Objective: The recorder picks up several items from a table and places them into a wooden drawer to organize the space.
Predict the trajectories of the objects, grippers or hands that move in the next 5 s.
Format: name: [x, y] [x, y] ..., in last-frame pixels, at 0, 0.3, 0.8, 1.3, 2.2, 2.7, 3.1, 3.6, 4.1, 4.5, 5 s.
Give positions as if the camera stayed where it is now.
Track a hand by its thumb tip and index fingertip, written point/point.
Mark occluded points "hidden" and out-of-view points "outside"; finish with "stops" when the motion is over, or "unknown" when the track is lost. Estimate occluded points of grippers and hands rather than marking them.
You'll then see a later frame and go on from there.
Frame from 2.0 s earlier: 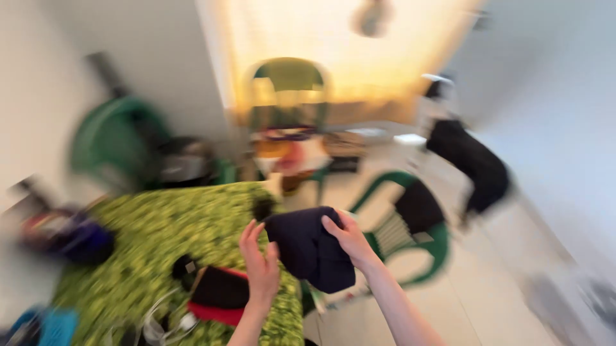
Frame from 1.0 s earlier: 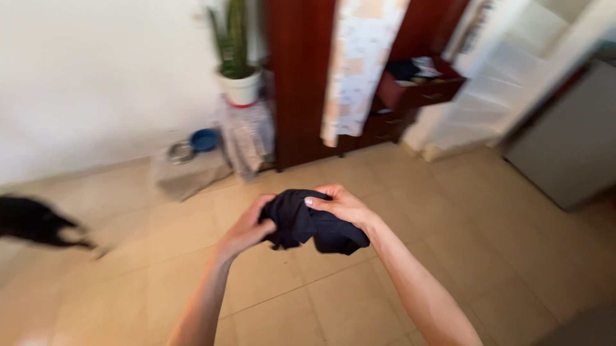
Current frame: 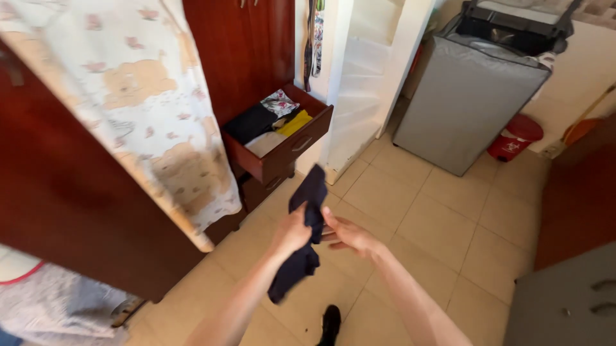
navy blue garment: [306, 235] [305, 143] [290, 81] [291, 56] [291, 77] [294, 105] [295, 111] [293, 110] [298, 84] hidden hidden
left hand: [307, 225]/[304, 204] [325, 171]/[322, 147] [278, 86]/[278, 89] [279, 73]/[277, 74] [286, 114]/[289, 108] [288, 133]/[288, 125] [292, 136]/[284, 118] [289, 140]/[273, 130] [262, 127]/[251, 137] [280, 219]/[268, 235] outside
right hand: [325, 211]/[320, 222] [324, 136]/[310, 149] [295, 72]/[290, 80] [293, 59]/[287, 56] [301, 93]/[294, 95] [306, 121]/[294, 118] [310, 132]/[304, 134] [304, 129]/[290, 117] [256, 107]/[255, 108] [263, 216]/[250, 219] outside

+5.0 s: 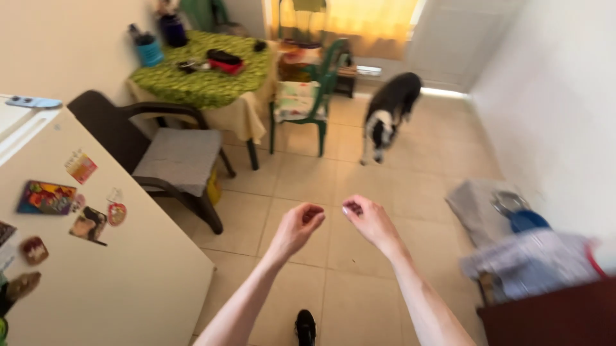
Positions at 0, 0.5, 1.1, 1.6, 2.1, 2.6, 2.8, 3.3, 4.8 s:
folded black and red cloths: [224, 62] [224, 62] [224, 62] [223, 59] [223, 67] [240, 30] [259, 27] [306, 55] outside
tan knitted cloth: hidden hidden hidden [213, 48] [212, 47] [248, 14] [269, 14] [311, 47] hidden
left hand: [322, 214]/[320, 210] [227, 114]/[227, 116] [238, 69]/[240, 71] [224, 79]/[224, 88] [220, 64]/[222, 71] [239, 37]/[245, 42] [260, 36]/[268, 42] [309, 64]/[320, 70] outside
right hand: [345, 211]/[347, 205] [247, 106]/[247, 105] [250, 56]/[250, 56] [235, 60]/[237, 61] [224, 61]/[231, 66] [249, 9]/[251, 18] [262, 10]/[272, 10] [311, 51]/[327, 52] unknown

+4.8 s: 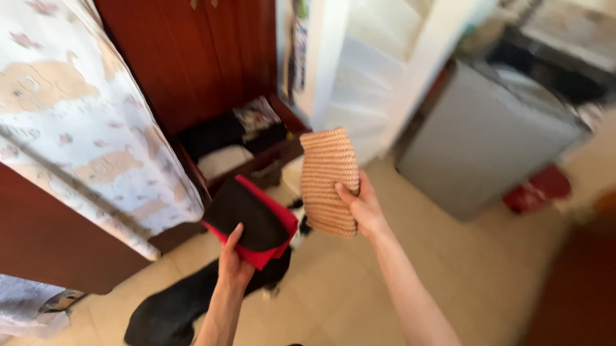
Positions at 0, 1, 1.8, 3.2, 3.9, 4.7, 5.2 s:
folded black and red cloths: [250, 220] [227, 101] [241, 98] [272, 116] hidden hidden hidden
tan knitted cloth: [329, 183] [271, 134] [270, 135] [256, 152] hidden hidden hidden
left hand: [241, 227]/[243, 215] [223, 141]/[210, 143] [242, 136]/[236, 140] [272, 147]/[268, 139] [192, 188]/[183, 195] outside unknown
right hand: [339, 183]/[343, 168] [269, 128]/[258, 124] [270, 155]/[257, 153] [292, 140]/[271, 140] [189, 183]/[178, 188] outside unknown

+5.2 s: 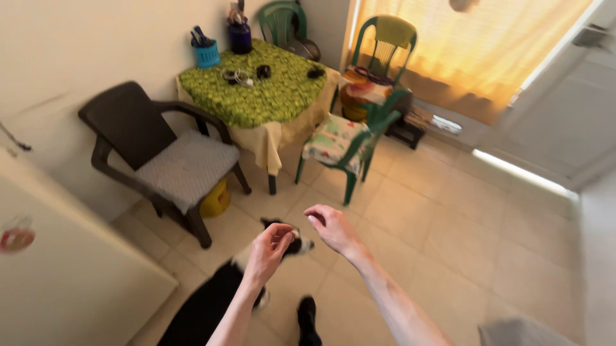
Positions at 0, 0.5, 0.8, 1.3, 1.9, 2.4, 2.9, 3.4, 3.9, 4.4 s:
rolled black belt: [264, 71] [264, 71] [264, 71] [264, 71] [265, 75] [264, 48] [241, 58] [247, 125] [311, 299] outside
small black fuzzy bundle: [316, 72] [316, 72] [316, 72] [316, 72] [312, 73] [284, 47] [236, 40] [232, 100] [260, 270] outside
left hand: [290, 235]/[291, 230] [306, 104]/[306, 103] [297, 82]/[295, 79] [280, 77]/[267, 69] [269, 79]/[260, 71] [262, 44]/[267, 48] [235, 51]/[233, 55] [245, 130]/[239, 125] [322, 319]/[296, 311] outside
right hand: [309, 218]/[307, 213] [320, 103]/[318, 101] [314, 78]/[312, 77] [308, 74]/[310, 66] [311, 79]/[312, 72] [283, 47]/[285, 51] [234, 44]/[233, 47] [219, 106]/[212, 109] [248, 291]/[245, 297] outside

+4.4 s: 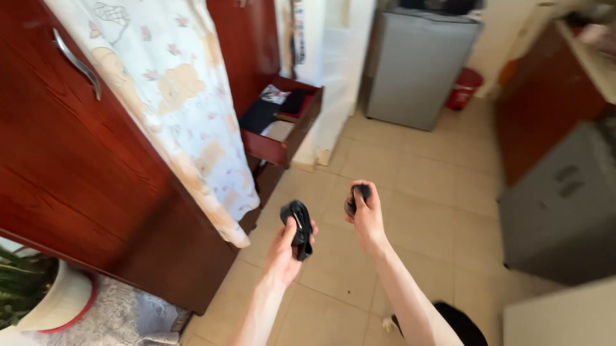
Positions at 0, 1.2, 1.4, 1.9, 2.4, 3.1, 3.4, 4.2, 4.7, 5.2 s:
rolled black belt: [298, 228] [295, 117] [298, 120] [295, 115] [295, 115] [295, 115] [295, 115] hidden hidden hidden
small black fuzzy bundle: [358, 198] [314, 84] [314, 83] [306, 101] [303, 100] hidden hidden hidden hidden hidden
left hand: [290, 219]/[306, 219] [300, 119]/[286, 115] [298, 119]/[296, 122] [292, 109]/[293, 109] [300, 103]/[301, 100] [313, 103]/[313, 107] [308, 77]/[311, 76] [396, 216]/[395, 222] outside outside
right hand: [356, 188]/[353, 188] [313, 81]/[311, 86] [312, 81]/[312, 86] [309, 104]/[311, 101] [309, 98]/[309, 95] [325, 98]/[325, 98] [333, 90]/[334, 90] [392, 238]/[397, 240] outside unknown

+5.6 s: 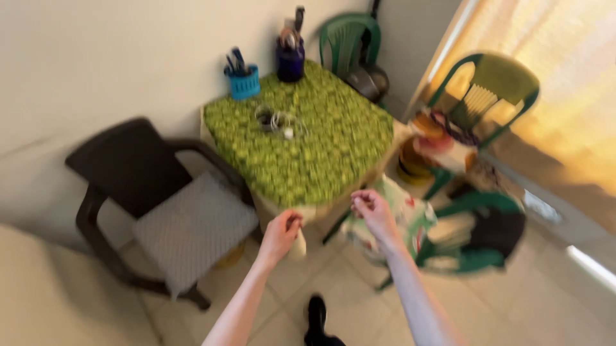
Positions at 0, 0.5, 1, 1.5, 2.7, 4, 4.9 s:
white charger with coiled cable: [287, 126] [287, 126] [287, 126] [312, 119] [162, 153] hidden hidden
black oblong case: [269, 125] [269, 125] [269, 125] [275, 122] [163, 240] hidden hidden
left hand: [298, 221]/[301, 218] [263, 148]/[265, 148] [260, 130]/[257, 124] [280, 126]/[269, 114] [150, 235]/[146, 239] unknown
right hand: [356, 203]/[353, 200] [293, 136]/[297, 135] [278, 134]/[282, 121] [303, 121]/[308, 123] [168, 164]/[174, 159] unknown

